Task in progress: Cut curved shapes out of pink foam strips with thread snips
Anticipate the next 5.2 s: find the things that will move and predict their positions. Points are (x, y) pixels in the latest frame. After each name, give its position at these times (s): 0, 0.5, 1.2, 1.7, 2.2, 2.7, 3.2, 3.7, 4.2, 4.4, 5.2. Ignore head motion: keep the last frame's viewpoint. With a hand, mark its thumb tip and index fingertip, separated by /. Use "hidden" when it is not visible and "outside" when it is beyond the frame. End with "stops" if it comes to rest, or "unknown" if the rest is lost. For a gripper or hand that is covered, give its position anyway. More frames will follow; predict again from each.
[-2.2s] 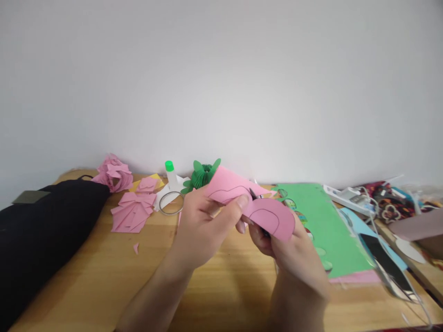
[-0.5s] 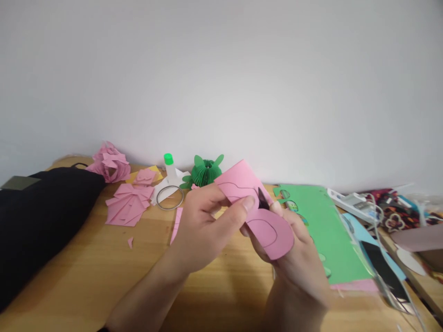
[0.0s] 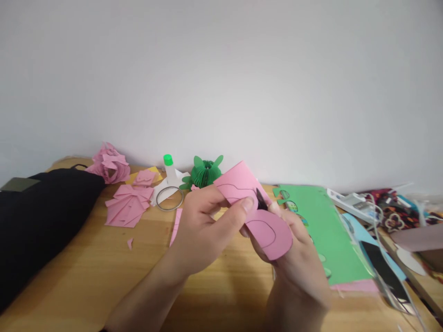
pink foam strip with drawn curves: (252, 210) (252, 211) (250, 210) (248, 211) (247, 210) (247, 211) (244, 211) (244, 212) (243, 219) (242, 220) (241, 223)
black thread snips: (262, 204) (262, 204) (261, 207) (261, 208) (260, 208) (261, 210) (262, 217) (263, 218) (262, 218) (261, 218) (262, 221)
left hand: (250, 201)/(256, 223) (250, 200)/(256, 223) (245, 199)/(249, 221) (244, 198)/(242, 223) (244, 195)/(240, 221) (244, 197)/(247, 219) (244, 197)/(239, 223) (244, 197)/(242, 222) (244, 202)/(238, 230) (245, 202)/(237, 229) (243, 206)/(229, 236)
right hand: (271, 210)/(255, 228) (266, 202)/(260, 235) (265, 203)/(258, 238) (265, 206)/(260, 241) (264, 205)/(258, 242) (263, 205)/(263, 243) (266, 207)/(268, 249) (265, 207)/(264, 245) (265, 208)/(264, 247) (265, 207)/(263, 244) (265, 210)/(270, 250)

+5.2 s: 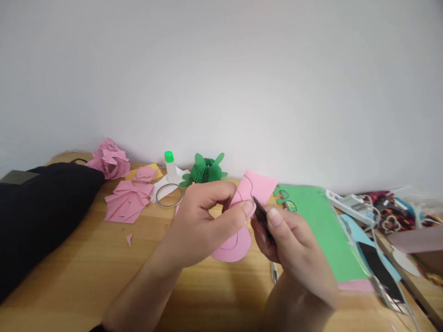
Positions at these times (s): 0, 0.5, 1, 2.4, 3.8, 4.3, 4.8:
pink foam strip with drawn curves: (242, 219) (241, 219) (242, 220) (244, 224) (254, 230) (261, 236) (264, 235)
black thread snips: (263, 219) (262, 218) (262, 218) (263, 217) (267, 216) (265, 208) (264, 199)
left hand: (245, 202)/(231, 231) (245, 201)/(229, 228) (246, 202)/(225, 228) (244, 198)/(221, 227) (251, 197)/(242, 230) (262, 201)/(254, 231) (261, 204)/(251, 237)
right hand: (267, 207)/(271, 247) (264, 207)/(269, 246) (265, 206)/(268, 246) (265, 203)/(266, 242) (264, 199)/(263, 240) unknown

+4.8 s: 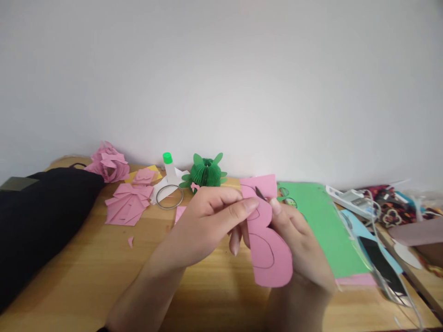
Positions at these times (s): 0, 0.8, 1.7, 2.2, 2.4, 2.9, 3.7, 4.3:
pink foam strip with drawn curves: (264, 232) (266, 228) (267, 228) (266, 229) (265, 230) (260, 231) (258, 236) (255, 238)
black thread snips: (262, 197) (259, 192) (259, 192) (259, 193) (259, 194) (259, 199) (263, 212) (262, 212)
left hand: (260, 202)/(251, 235) (253, 197)/(250, 231) (252, 195)/(254, 230) (256, 197)/(254, 234) (255, 195)/(252, 233) (247, 194)/(251, 223) (245, 199)/(243, 229) (245, 201)/(240, 230)
right hand: (266, 198)/(253, 252) (269, 199)/(266, 237) (271, 202)/(266, 235) (265, 198)/(254, 251) (264, 198)/(250, 252) (264, 202)/(237, 246) (260, 202)/(254, 239) (261, 205)/(259, 241)

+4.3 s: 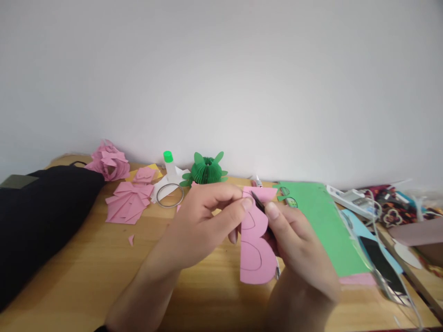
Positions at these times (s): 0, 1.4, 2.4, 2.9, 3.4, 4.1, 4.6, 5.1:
pink foam strip with drawn curves: (255, 237) (246, 250) (244, 252) (236, 246) (232, 250) (231, 249) (237, 249) (177, 221)
black thread snips: (263, 211) (262, 220) (262, 221) (262, 217) (261, 219) (261, 220) (309, 205) (232, 228)
left hand: (246, 201)/(241, 230) (249, 209)/(236, 240) (249, 212)/(235, 237) (248, 205)/(225, 227) (245, 209)/(220, 230) (247, 209)/(228, 236) (246, 204)/(243, 232) (169, 209)/(168, 206)
right hand: (262, 204)/(260, 240) (263, 209)/(269, 243) (262, 208)/(268, 245) (263, 207)/(268, 242) (263, 210)/(273, 244) (262, 211)/(266, 242) (323, 188)/(298, 224) (226, 235)/(232, 225)

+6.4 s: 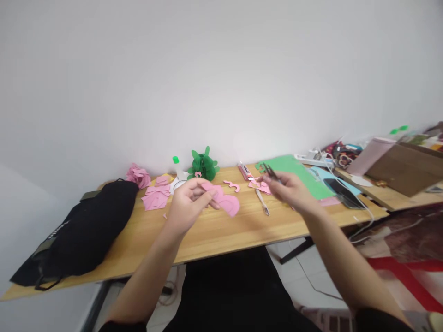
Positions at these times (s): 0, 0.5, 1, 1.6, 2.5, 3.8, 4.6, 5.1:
pink foam strip with drawn curves: (221, 198) (233, 192) (216, 161) (206, 140) stops
black thread snips: (273, 175) (269, 188) (251, 154) (221, 152) (226, 149) stops
left hand: (217, 192)/(210, 190) (217, 186)/(215, 193) (220, 162)/(222, 170) (208, 139)/(211, 147) (211, 141)/(215, 150) (211, 141)/(214, 148) (210, 140)/(212, 146) (214, 141)/(215, 145)
right hand: (259, 177)/(260, 185) (249, 188)/(253, 196) (245, 150)/(237, 162) (221, 143)/(218, 161) (226, 144)/(223, 159) (226, 144)/(225, 162) stops

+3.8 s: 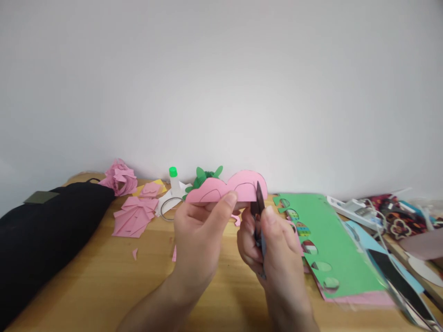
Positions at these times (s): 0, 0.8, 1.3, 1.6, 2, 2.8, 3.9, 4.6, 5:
pink foam strip with drawn curves: (228, 188) (228, 187) (230, 186) (231, 185) (229, 183) (230, 180) (230, 178) (232, 174) (237, 174)
left hand: (234, 190)/(238, 204) (233, 189)/(235, 199) (242, 193)/(241, 201) (245, 195)/(245, 205) (241, 192)/(240, 204) (238, 190)/(237, 204) (244, 195)/(243, 206) (239, 192)/(238, 205) (240, 193)/(243, 205)
right hand: (264, 206)/(252, 240) (261, 208)/(252, 241) (262, 205)/(252, 239) (262, 206)/(252, 240) (261, 210)/(250, 242) (260, 210)/(248, 240) (260, 212)/(251, 245) (259, 214)/(249, 246) (263, 211)/(250, 245)

